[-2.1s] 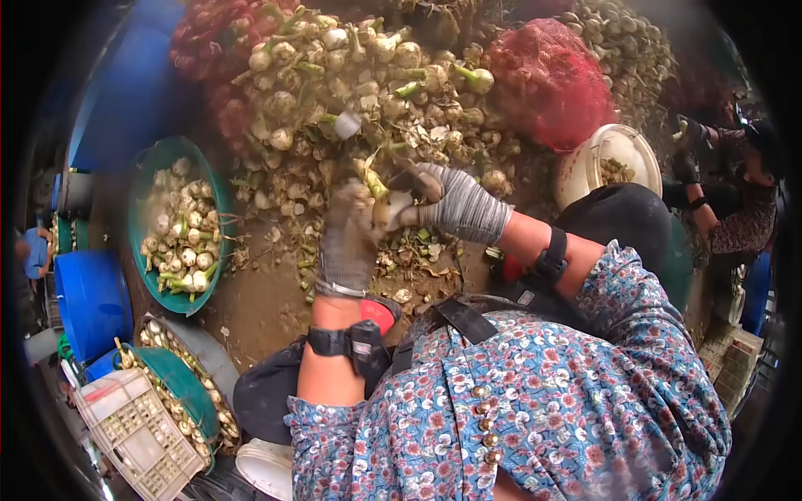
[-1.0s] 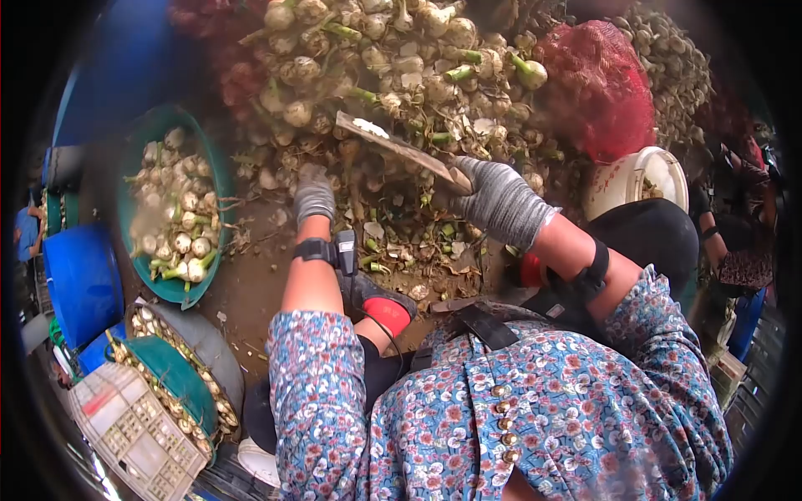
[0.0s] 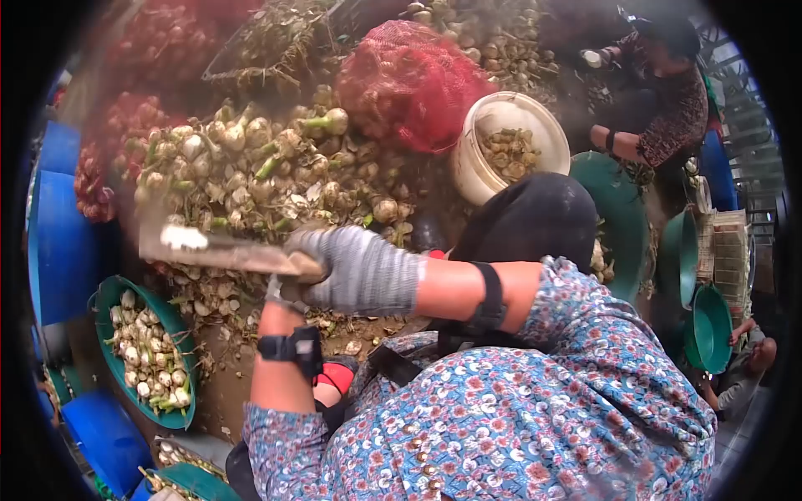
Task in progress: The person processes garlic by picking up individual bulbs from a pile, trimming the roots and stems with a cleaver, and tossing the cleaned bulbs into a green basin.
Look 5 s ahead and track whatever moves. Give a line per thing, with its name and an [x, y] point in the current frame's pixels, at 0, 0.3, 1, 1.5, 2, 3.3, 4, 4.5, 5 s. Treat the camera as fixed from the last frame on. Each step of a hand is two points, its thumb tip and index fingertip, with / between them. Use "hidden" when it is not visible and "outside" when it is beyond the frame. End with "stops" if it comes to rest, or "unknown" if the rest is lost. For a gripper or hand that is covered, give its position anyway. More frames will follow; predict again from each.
cleaver with wooden handle: [223, 252] [426, 50] [373, 85] [265, 305] [279, 238] [264, 324] [278, 323] [270, 227] [252, 315]
garlic bulb with green stem: hidden hidden hidden [270, 267] [263, 320] [265, 289] [271, 290] [273, 295] [301, 319]
left hand: [301, 240]/[313, 237] [424, 143]/[414, 140] [307, 158]/[280, 127] [289, 297]/[274, 275] [286, 326]/[243, 299] [300, 302]/[263, 281] [291, 302]/[260, 284] [310, 305]/[253, 279] [289, 304]/[287, 284]
right hand: [302, 295]/[295, 260] [383, 159]/[376, 149] [369, 152]/[374, 158] [332, 285]/[316, 273] [335, 249]/[332, 238] [329, 306]/[312, 297] [334, 296]/[323, 288] [298, 271]/[316, 270] [304, 336]/[290, 294]

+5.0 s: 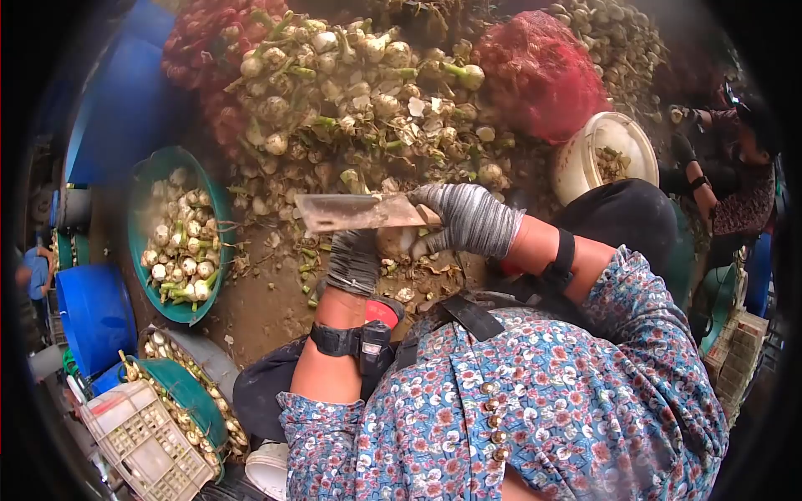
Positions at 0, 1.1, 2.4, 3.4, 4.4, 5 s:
cleaver with wooden handle: [361, 212] [448, 103] [377, 171] [426, 108] [380, 235] [414, 137]
garlic bulb with green stem: hidden hidden [328, 227] [389, 194] [377, 202] [291, 216]
left hand: [392, 219]/[393, 199] [449, 221]/[452, 204] [336, 222]/[327, 228] [419, 229]/[378, 173] [394, 232]/[386, 211] [288, 212]/[289, 199]
right hand: [415, 251]/[411, 205] [458, 151]/[458, 149] [424, 198]/[430, 183] [423, 157]/[435, 177] [451, 222]/[439, 209] [461, 174]/[468, 161]

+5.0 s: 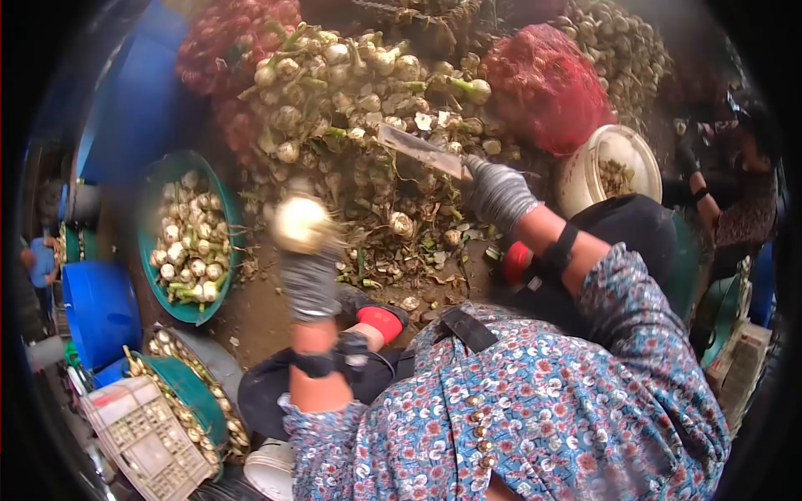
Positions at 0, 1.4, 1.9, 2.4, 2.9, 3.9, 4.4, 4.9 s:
cleaver with wooden handle: [421, 150] [414, 175] [457, 140] [411, 177] [380, 240] [378, 222] [369, 217] [415, 152]
garlic bulb with green stem: [302, 223] [368, 225] hidden hidden hidden hidden hidden hidden
garlic bulb with green stem: [401, 224] [401, 224] [401, 224] [385, 209] [379, 206] [330, 202] [350, 241] hidden
left hand: [299, 219]/[300, 206] [363, 228]/[348, 200] [324, 209]/[319, 203] [403, 217]/[382, 198] [390, 222]/[376, 196] [301, 201]/[316, 191] [320, 217]/[344, 214] [374, 219]/[374, 204]
right hand: [466, 187]/[473, 174] [462, 201]/[460, 191] [455, 167]/[463, 163] [458, 205]/[460, 192] [445, 233]/[437, 222] [427, 241]/[420, 215] [419, 233]/[416, 214] [446, 195]/[451, 182]

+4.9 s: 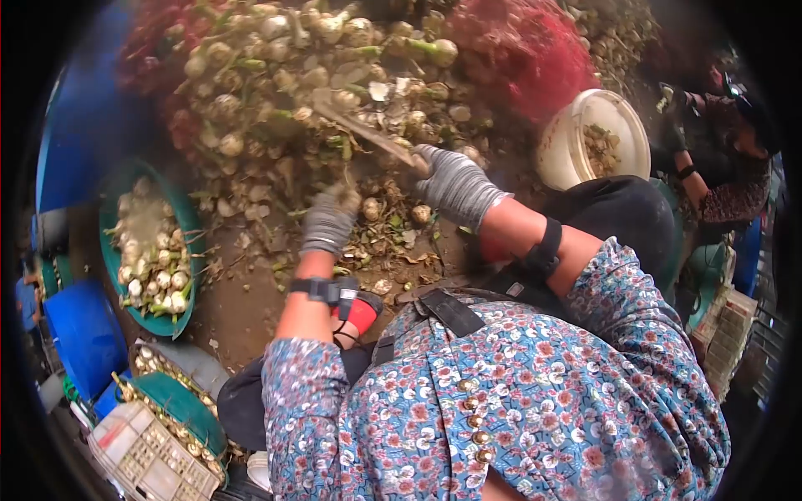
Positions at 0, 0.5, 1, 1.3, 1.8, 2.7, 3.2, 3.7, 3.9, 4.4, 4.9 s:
cleaver with wooden handle: [367, 133] [366, 154] [335, 239] [343, 252] [396, 116] [324, 221] [389, 141] [368, 137] [363, 141] [336, 201] [357, 95]
garlic bulb with green stem: [371, 209] [351, 206] [331, 203] [336, 213] [337, 224] [243, 215] [135, 271] hidden hidden hidden hidden
garlic bulb with green stem: hidden hidden hidden hidden hidden hidden hidden hidden [315, 192] [331, 217] [350, 223]
left hand: [332, 205]/[331, 189] [371, 225]/[369, 201] [348, 214]/[323, 186] [361, 230]/[327, 199] [378, 232]/[319, 196] [254, 216]/[267, 193] [118, 283]/[128, 217] [337, 182]/[320, 193] [320, 179]/[311, 184] [329, 213]/[332, 191] [373, 216]/[343, 177]
right hand: [407, 181]/[414, 164] [411, 192]/[418, 174] [411, 238]/[406, 223] [417, 241]/[408, 228] [450, 165]/[451, 145] [392, 238]/[384, 207] [415, 183]/[419, 171] [405, 184]/[417, 169] [404, 185]/[413, 170] [403, 214]/[405, 195] [371, 184]/[388, 186]

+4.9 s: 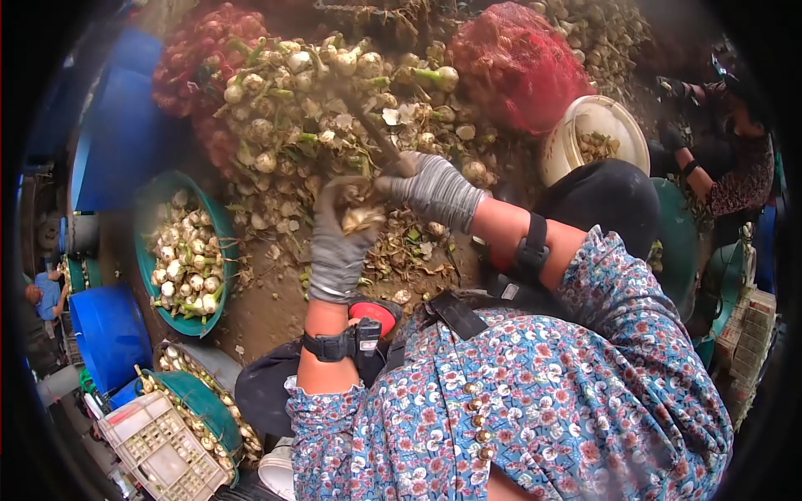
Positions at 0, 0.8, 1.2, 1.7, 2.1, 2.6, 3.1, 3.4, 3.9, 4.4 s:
cleaver with wooden handle: [363, 115] [348, 236] [368, 214] [371, 137] [376, 149] [364, 206] [367, 242] [415, 155] [365, 194] [352, 210]
garlic bulb with green stem: hidden hidden hidden hidden hidden [362, 202] [364, 217] [366, 230] [332, 212] [303, 212]
left hand: [380, 209]/[356, 179] [364, 225]/[349, 204] [381, 237]/[372, 213] [280, 216]/[278, 211] [366, 230]/[351, 212] [381, 212]/[366, 198] [384, 227]/[364, 207] [395, 230]/[359, 204] [307, 196]/[320, 183] [314, 210]/[307, 198]
right hand: [376, 182]/[393, 187] [419, 224]/[410, 215] [431, 200]/[431, 190] [406, 173]/[418, 161] [419, 182]/[423, 168] [418, 216]/[418, 204] [432, 230]/[422, 218] [454, 184]/[456, 168] [418, 219]/[418, 196] [398, 234]/[403, 214]

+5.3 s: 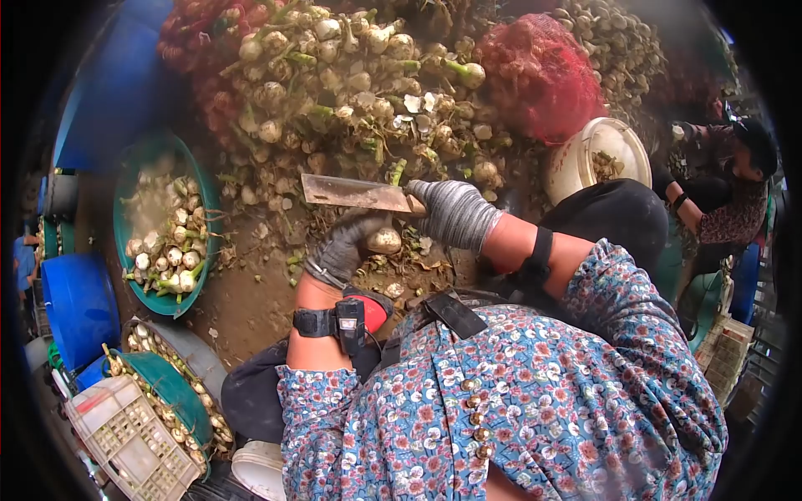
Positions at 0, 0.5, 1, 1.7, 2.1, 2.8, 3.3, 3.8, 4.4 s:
cleaver with wooden handle: [358, 194] [396, 150] [464, 91] [482, 96] [653, 99] [599, 88] [411, 209] [391, 234] [472, 125]
garlic bulb with green stem: [383, 239] [219, 211] hidden hidden hidden hidden hidden hidden hidden
large garlic bulb: [486, 174] [486, 174] [486, 174] [486, 174] [486, 174] [498, 147] [407, 175] [388, 195] [411, 239]
left hand: [378, 226]/[386, 198] [188, 204]/[199, 189] [373, 223]/[362, 208] [363, 212]/[344, 206] [491, 169]/[489, 170] [504, 168]/[501, 131] [409, 202]/[402, 173] [396, 232]/[387, 206] [442, 250]/[394, 196]
right hand: [411, 220]/[414, 196] [431, 192]/[442, 186] [478, 159]/[482, 152] [500, 167]/[504, 143] [626, 117]/[610, 113] [583, 135]/[582, 139] [485, 224]/[481, 206] [463, 229]/[454, 211] [494, 162]/[499, 155]

